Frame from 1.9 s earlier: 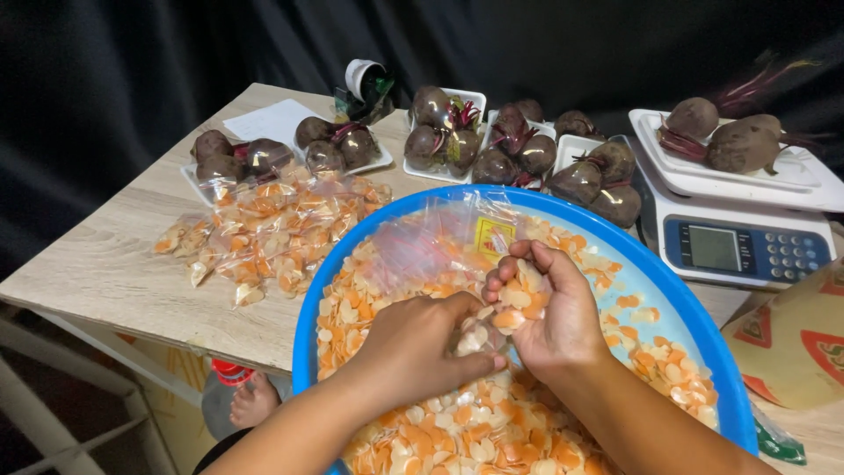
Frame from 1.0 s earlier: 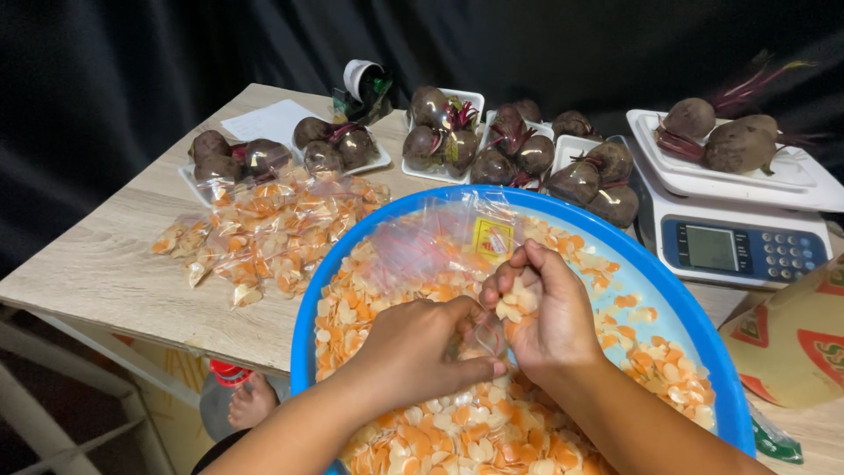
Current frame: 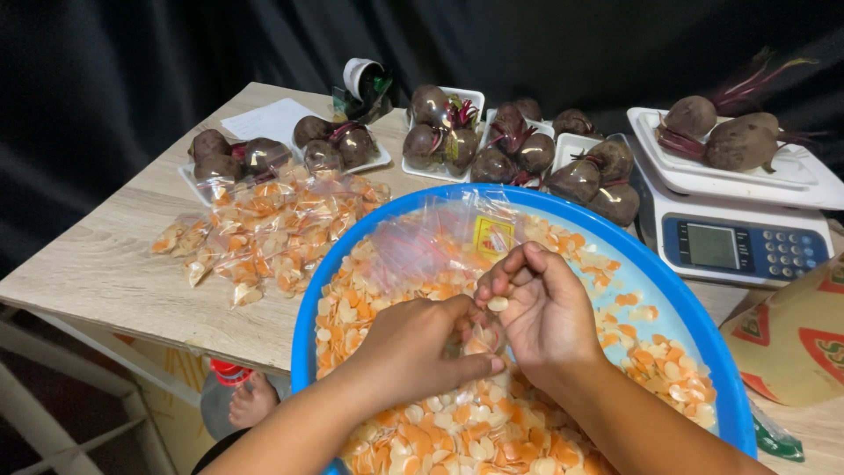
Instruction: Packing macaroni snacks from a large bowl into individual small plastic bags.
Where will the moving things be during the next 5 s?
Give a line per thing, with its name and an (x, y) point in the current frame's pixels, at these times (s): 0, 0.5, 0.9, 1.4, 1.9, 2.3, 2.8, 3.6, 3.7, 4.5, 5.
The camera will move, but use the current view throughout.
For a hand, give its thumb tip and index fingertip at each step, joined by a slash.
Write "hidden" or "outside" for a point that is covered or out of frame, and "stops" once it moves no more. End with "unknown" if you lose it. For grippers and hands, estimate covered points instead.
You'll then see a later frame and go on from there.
small clear plastic bag: (480, 339) (470, 321) (431, 305) (439, 317) (406, 279) (249, 231) hidden hidden hidden hidden hidden
left hand: (501, 366)/(477, 331) (488, 350)/(469, 317) (445, 267)/(466, 275) (454, 288)/(471, 321) (415, 264)/(426, 259) (240, 206)/(245, 205) (357, 248)/(376, 210) (466, 326)/(475, 324) (471, 326)/(464, 332) (474, 312)/(464, 315) (479, 313)/(470, 319)
right hand: (529, 251)/(512, 272) (520, 261)/(503, 279) (504, 286)/(502, 251) (474, 313)/(467, 313) (499, 294)/(501, 268) (487, 296)/(483, 290) (531, 259)/(529, 252) (481, 312)/(470, 316) (487, 314)/(477, 318) (484, 316)/(486, 324) (486, 315)/(489, 319)

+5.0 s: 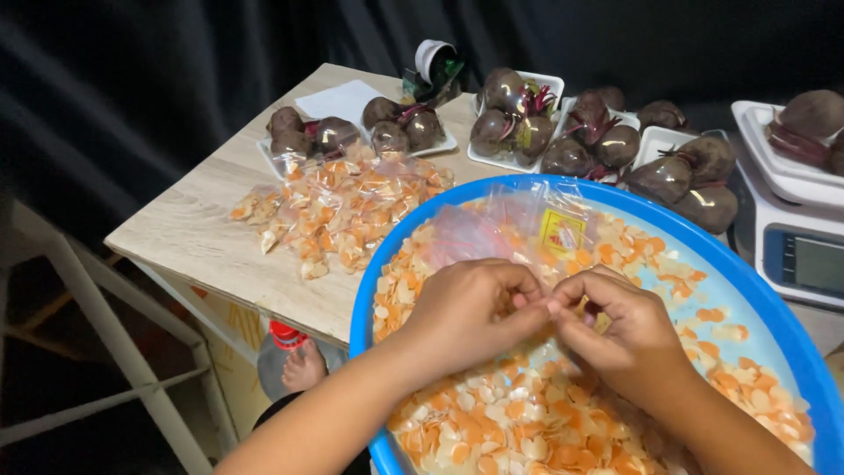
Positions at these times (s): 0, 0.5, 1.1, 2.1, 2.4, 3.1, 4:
small clear plastic bag: (543, 317) (535, 319) (540, 320) (544, 318) (543, 328) (529, 325) (525, 319)
left hand: (552, 308)/(540, 314) (529, 319)/(527, 319) (526, 321)/(521, 319) (555, 316)/(549, 262) (544, 306)/(536, 299) (538, 302)/(533, 305) (528, 322)/(523, 317)
right hand: (555, 312)/(558, 316) (547, 325)/(546, 321) (549, 323)/(548, 328) (550, 319)/(562, 328) (554, 312)/(553, 315) (546, 321)/(542, 321) (533, 335)/(540, 332)

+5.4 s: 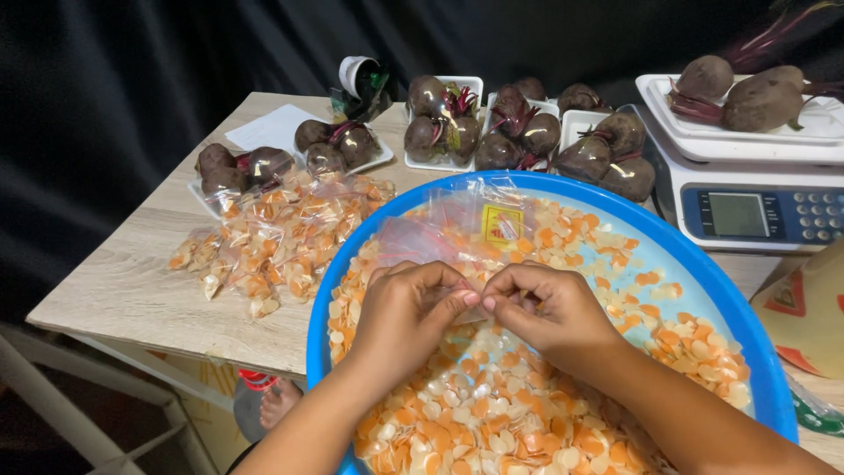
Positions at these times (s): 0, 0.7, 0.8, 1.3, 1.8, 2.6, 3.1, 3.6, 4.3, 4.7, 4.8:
small clear plastic bag: (475, 313) (473, 321) (481, 317) (485, 315) (489, 318) (492, 308) (482, 310) (440, 284) (486, 317) stops
handful of orange and white macaroni snacks: hidden hidden hidden hidden hidden hidden hidden (475, 445) (539, 270) (541, 274) (539, 279)
left hand: (476, 298)/(465, 297) (483, 304)/(473, 299) (487, 302)/(465, 283) (473, 317)/(470, 312) (471, 321)/(458, 327) (483, 337)/(474, 273) (486, 326)/(462, 274) (465, 308)/(452, 251) (516, 344)/(496, 295) stops
right hand: (488, 304)/(484, 308) (486, 311)/(489, 314) (485, 307)/(494, 314) (502, 314)/(496, 309) (507, 300)/(514, 310) (494, 302)/(498, 272) (496, 290)/(499, 271) (515, 452)/(458, 440) (551, 224)/(545, 233) (557, 230)/(553, 255) (554, 230)/(549, 257)

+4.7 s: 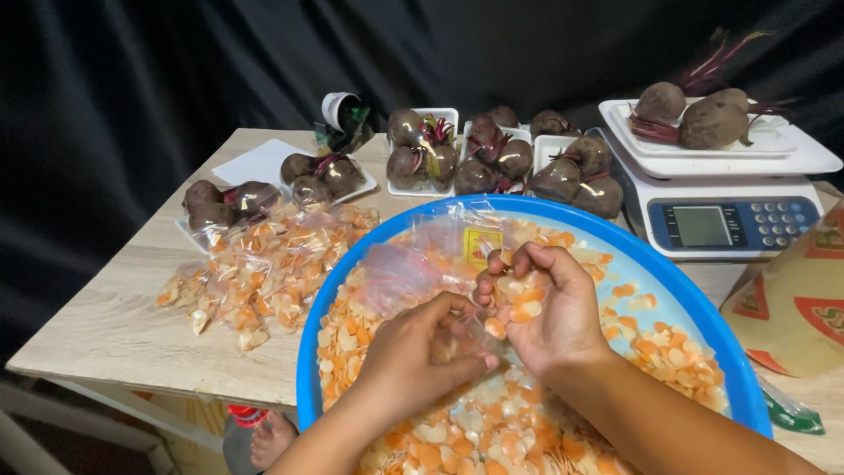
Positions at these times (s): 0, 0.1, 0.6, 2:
handful of orange and white macaroni snacks: (518, 296) (517, 301) (505, 311) (477, 332)
right hand: (530, 253)/(528, 277) (527, 253)/(524, 279) (522, 252)/(512, 281) (501, 290)/(469, 297)

